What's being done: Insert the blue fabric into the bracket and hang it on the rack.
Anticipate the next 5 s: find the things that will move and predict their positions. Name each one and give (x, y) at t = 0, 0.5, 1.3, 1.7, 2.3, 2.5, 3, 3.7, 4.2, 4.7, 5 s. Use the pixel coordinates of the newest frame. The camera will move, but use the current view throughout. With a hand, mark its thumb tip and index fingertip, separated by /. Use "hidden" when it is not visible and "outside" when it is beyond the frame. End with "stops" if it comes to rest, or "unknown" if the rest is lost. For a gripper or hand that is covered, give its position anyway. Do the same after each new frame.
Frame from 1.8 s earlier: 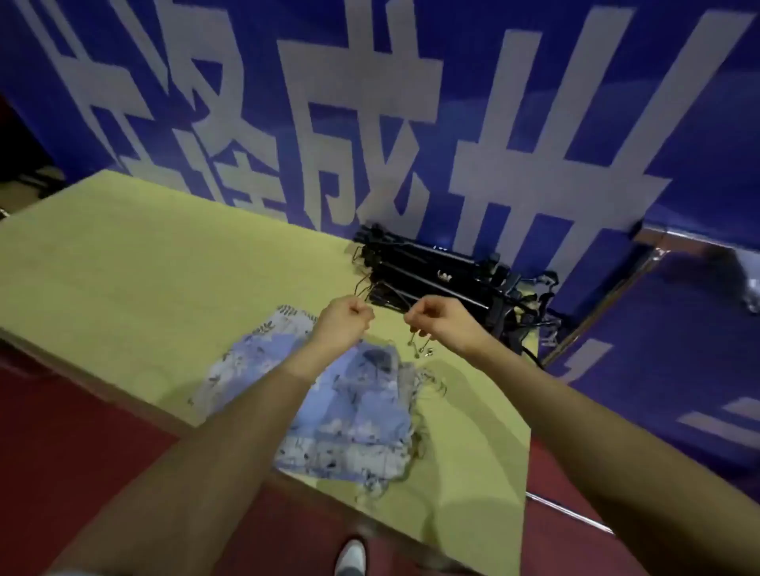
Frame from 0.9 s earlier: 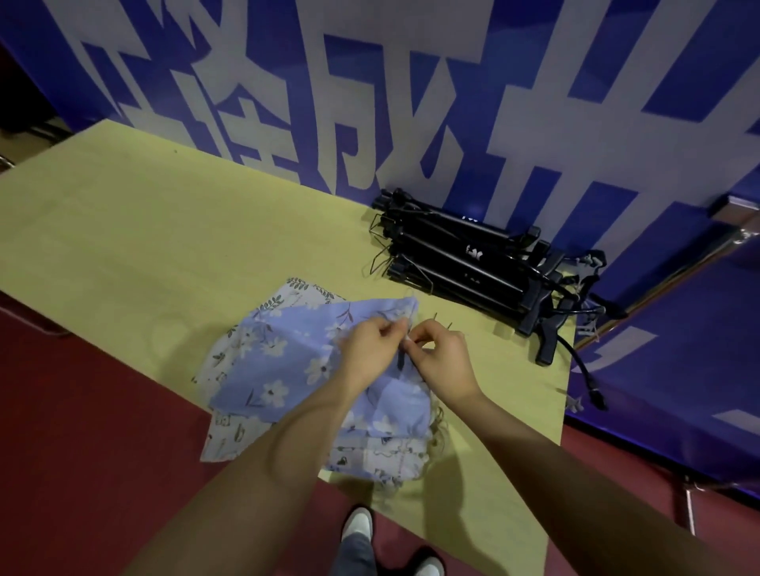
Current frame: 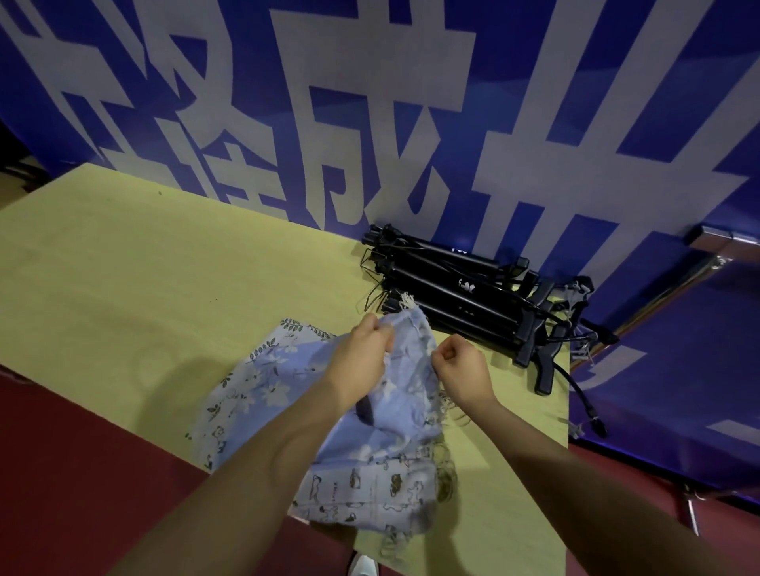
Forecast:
blue floral drawstring bag: (338, 410) (349, 405) (358, 399) (354, 384) (364, 349) (364, 353) (350, 368) (341, 387) (344, 386) (339, 385) (363, 373)
black hand pump with white logo: (464, 285) (464, 285) (464, 285) (464, 285) (457, 268) (461, 262) (470, 282) (486, 316) (454, 257) (409, 207) (388, 222)
small metal inflation needle: hidden (459, 367) (406, 348) hidden hidden hidden hidden hidden hidden hidden hidden
left hand: (367, 347)/(387, 337) (389, 342)/(394, 309) (387, 332)/(406, 285) (377, 299)/(384, 273) (382, 276)/(387, 263) (380, 276)/(387, 262) (369, 287)/(371, 248) (401, 337)/(420, 273) (419, 289)/(402, 273) (399, 264)/(383, 260) (383, 274)/(360, 267)
right hand: (435, 354)/(438, 360) (475, 370)/(467, 354) (416, 347)/(420, 347) (432, 297)/(434, 289) (449, 280)/(453, 261) (451, 275)/(456, 248) (463, 294)/(465, 257) (471, 345)/(456, 322) (452, 309)/(449, 288) (406, 301)/(410, 293) (433, 252)/(413, 242)

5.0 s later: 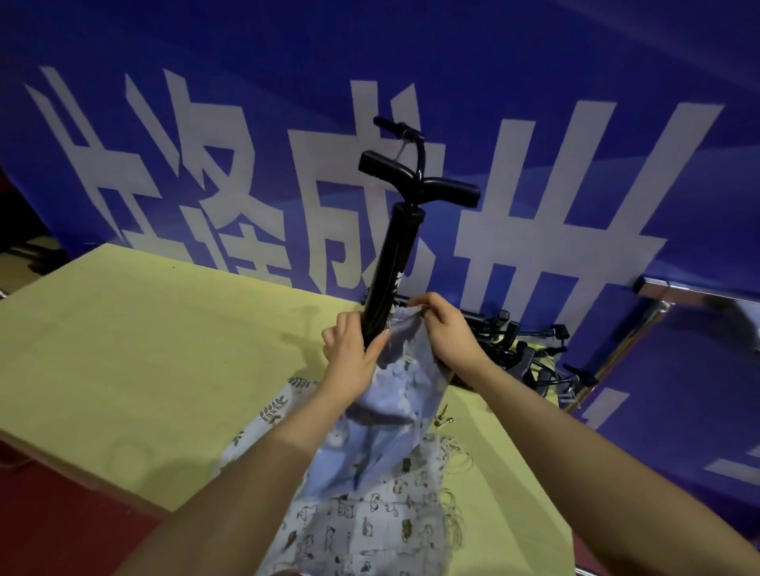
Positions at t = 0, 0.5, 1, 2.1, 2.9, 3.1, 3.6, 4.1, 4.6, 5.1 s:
blue floral drawstring bag: (374, 416) (380, 422) (368, 413) (385, 413) (378, 390) (375, 387) (389, 376) (402, 366) (401, 375) (523, 433)
black hand pump with white logo: (387, 285) (410, 310) (391, 336) (387, 349) (380, 333) (380, 325) (394, 319) (403, 310) (418, 322) (533, 359)
left hand: (385, 328)/(365, 323) (360, 375)/(369, 329) (352, 315)/(360, 254) (350, 329)/(391, 277) (403, 281)/(389, 287) (391, 272)/(385, 283) (409, 287)/(402, 258) (433, 256)/(402, 251) (432, 266)/(418, 276) (534, 286)/(491, 280)
right hand: (426, 307)/(409, 300) (389, 313)/(404, 311) (376, 352)/(389, 327) (416, 348)/(419, 351) (431, 221)/(432, 221) (416, 199)/(416, 196) (412, 175)/(409, 183) (407, 167)/(406, 168) (450, 148)/(448, 150) (630, 133)/(618, 143)

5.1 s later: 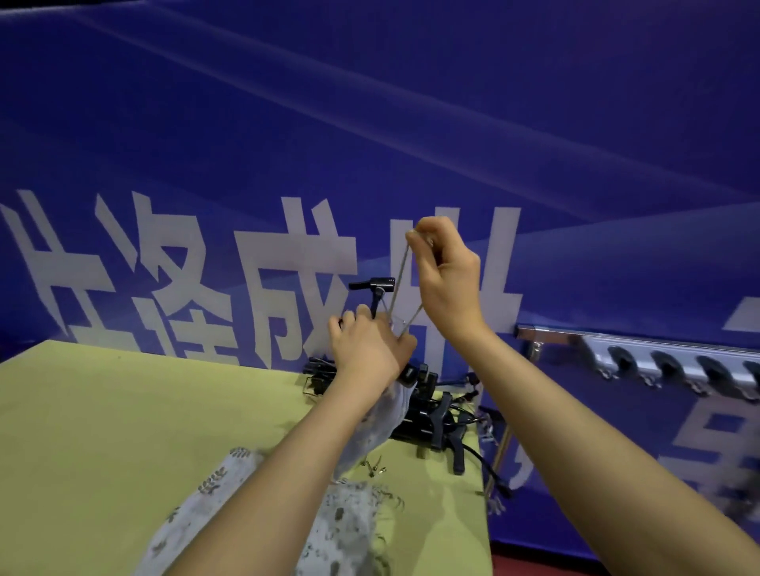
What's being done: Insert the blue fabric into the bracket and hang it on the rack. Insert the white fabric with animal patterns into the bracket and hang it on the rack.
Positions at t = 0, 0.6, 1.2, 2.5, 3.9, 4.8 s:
blue floral drawstring bag: (382, 422) (592, 564) (612, 537) (604, 496) (539, 471) (539, 471)
black hand pump with white logo: (401, 378) (558, 469) (601, 497) (595, 452) (568, 446) (568, 446)
white animal-print drawstring bag: (338, 528) (338, 528) (338, 528) (338, 528) (270, 533) (304, 479)
left hand: (401, 327)/(378, 328) (609, 414)/(544, 378) (603, 428)/(607, 434) (581, 393)/(585, 393) (353, 509)/(346, 498) (338, 407)/(339, 416)
right hand: (409, 232)/(409, 237) (596, 322)/(601, 329) (617, 394)/(626, 402) (611, 388)/(621, 399) (369, 496)/(355, 494) (350, 397)/(356, 410)

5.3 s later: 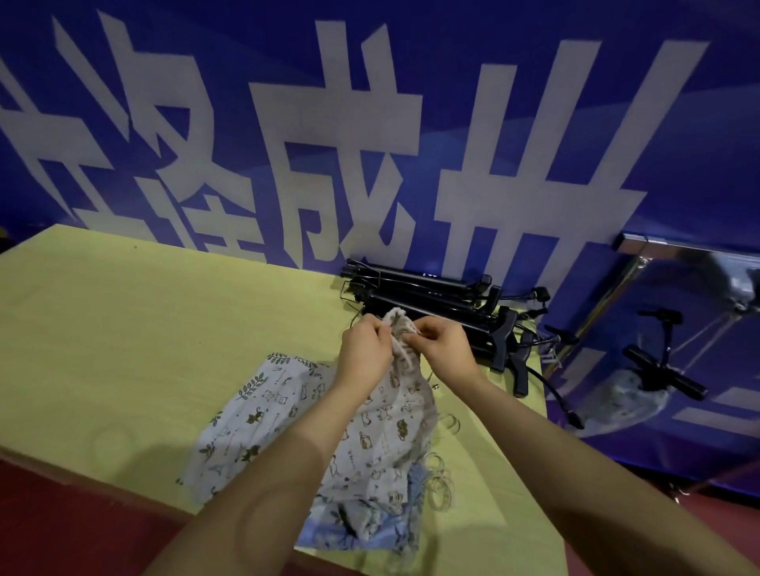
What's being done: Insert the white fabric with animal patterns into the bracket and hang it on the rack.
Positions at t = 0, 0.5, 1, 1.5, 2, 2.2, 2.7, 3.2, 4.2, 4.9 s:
white animal-print drawstring bag: (378, 428) (384, 429) (387, 423) (394, 418) (389, 426) (377, 431) (365, 427) (370, 395) (368, 396) (363, 440)
small metal inflation needle: hidden hidden (433, 383) (433, 386) (415, 360) hidden hidden hidden hidden hidden
left hand: (383, 320)/(387, 333) (392, 351)/(380, 322) (370, 371)/(380, 315) (380, 375)/(390, 321) (378, 361)/(399, 314) (378, 344)/(390, 305) (369, 350)/(378, 315) (369, 328)/(364, 296) (363, 327)/(359, 295) (364, 345)/(360, 309)
right hand: (404, 334)/(403, 338) (418, 338)/(418, 335) (447, 339)/(451, 316) (437, 387)/(435, 382) (422, 365)/(424, 364) (400, 360)/(395, 358) (379, 357)/(380, 356) (417, 325)/(413, 306) (418, 309)/(423, 289) (445, 337)/(448, 307)

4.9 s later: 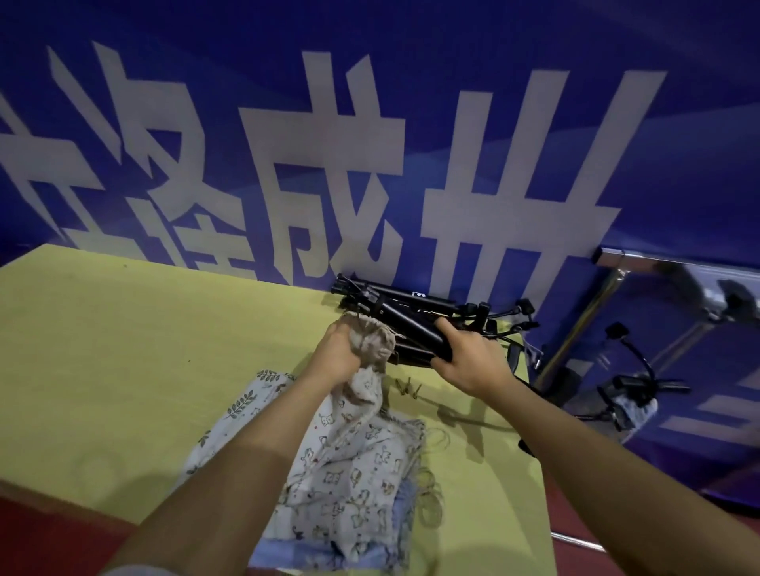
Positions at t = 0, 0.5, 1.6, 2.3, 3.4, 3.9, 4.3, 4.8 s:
white animal-print drawstring bag: (350, 457) (349, 467) (350, 457) (369, 432) (356, 428) (364, 404) (366, 397) (357, 381)
black hand pump with gray handle: (427, 335) (446, 372) (396, 275) (379, 275) (371, 317) (363, 318) (365, 322) (360, 307)
left hand: (353, 360)/(348, 325) (360, 372)/(378, 319) (387, 316)/(374, 318) (373, 322)/(356, 316) (344, 330)/(352, 261) (339, 321)/(346, 248) (337, 323)/(345, 256) (329, 295)/(368, 227)
right hand: (432, 351)/(434, 321) (448, 370)/(430, 346) (393, 346)/(393, 323) (386, 271)/(390, 262) (353, 338)/(371, 310) (395, 319)/(402, 316) (418, 316)/(414, 317) (403, 249)/(396, 250)

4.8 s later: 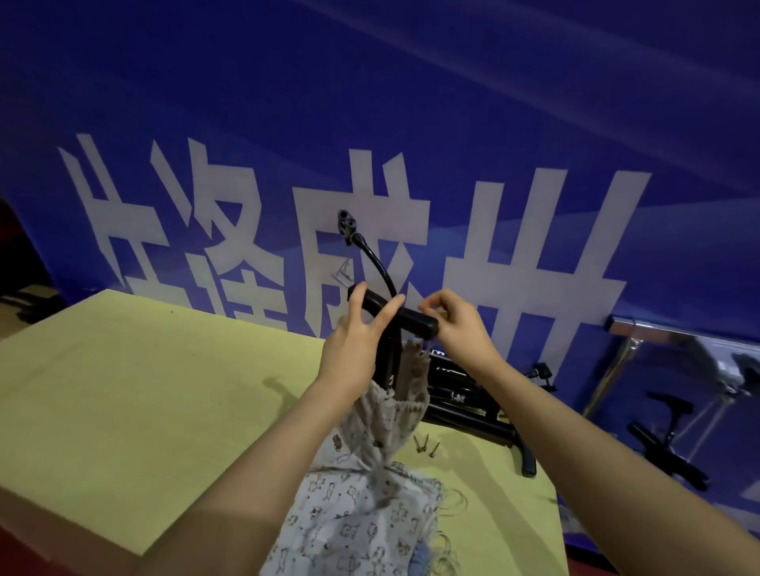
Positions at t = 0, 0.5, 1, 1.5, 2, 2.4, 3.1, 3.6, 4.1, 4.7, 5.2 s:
white animal-print drawstring bag: (380, 425) (386, 402) (382, 405) (388, 389) (572, 456) outside outside outside outside outside outside
black hand pump with gray handle: (386, 356) (390, 350) (402, 358) (412, 343) (540, 350) (720, 507) outside outside outside outside outside
left hand: (359, 345)/(396, 288) (364, 338)/(398, 304) (412, 316)/(394, 315) (431, 303)/(396, 306) (572, 285)/(495, 258) (703, 418)/(658, 407) outside outside outside outside outside
right hand: (425, 308)/(419, 309) (439, 284)/(431, 284) (428, 259)/(429, 259) (444, 169)/(450, 212) (618, 131)/(635, 199) outside outside outside outside outside outside

